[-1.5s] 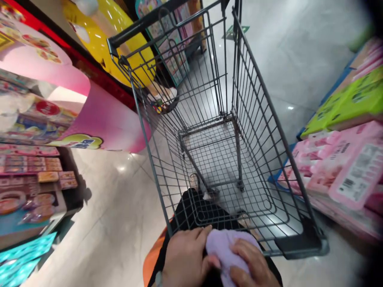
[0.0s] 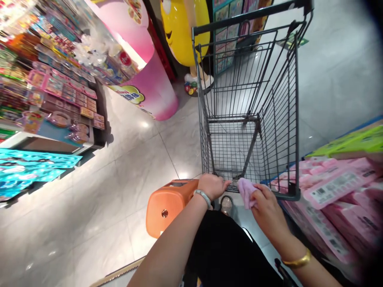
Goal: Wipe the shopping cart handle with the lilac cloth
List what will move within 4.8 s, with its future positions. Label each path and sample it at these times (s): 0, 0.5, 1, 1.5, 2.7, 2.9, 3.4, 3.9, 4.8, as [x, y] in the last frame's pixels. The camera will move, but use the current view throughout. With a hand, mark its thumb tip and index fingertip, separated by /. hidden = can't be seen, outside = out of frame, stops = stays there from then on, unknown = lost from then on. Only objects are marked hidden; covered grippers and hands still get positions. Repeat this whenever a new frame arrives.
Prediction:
black wire shopping cart: [245, 112] [247, 118] [251, 118] [249, 113] [248, 112] [249, 112] [252, 113] [253, 114] [241, 111]
lilac cloth: [247, 191] [238, 199] [263, 199] [254, 197] [237, 200] [264, 198] [247, 199] [242, 197] [221, 202]
left hand: [231, 181]/[220, 184] [236, 186]/[229, 190] [233, 185]/[226, 191] [229, 184]/[224, 190] [233, 189]/[228, 194] [233, 188]/[227, 193] [233, 188]/[227, 193] [238, 189]/[233, 195] [203, 185]/[199, 191]
right hand: [256, 202]/[252, 200] [250, 209]/[244, 208] [268, 211]/[263, 213] [269, 206]/[259, 204] [256, 203]/[246, 201] [269, 205]/[260, 204] [263, 205]/[252, 201] [259, 203]/[248, 199] [232, 205]/[226, 202]

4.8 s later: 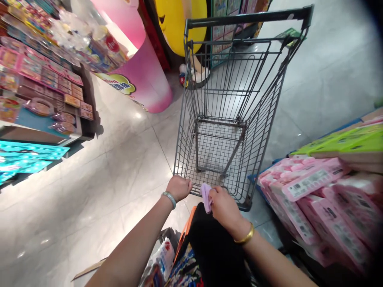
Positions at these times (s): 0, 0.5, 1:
black wire shopping cart: [230, 112] [222, 123] [215, 149]
lilac cloth: [206, 197] [203, 210] [198, 210]
left hand: [191, 182]/[187, 187] [190, 194]/[189, 198] [174, 203]/[177, 204]
right hand: [216, 200]/[211, 197] [207, 207]/[202, 206] [202, 214]/[199, 216]

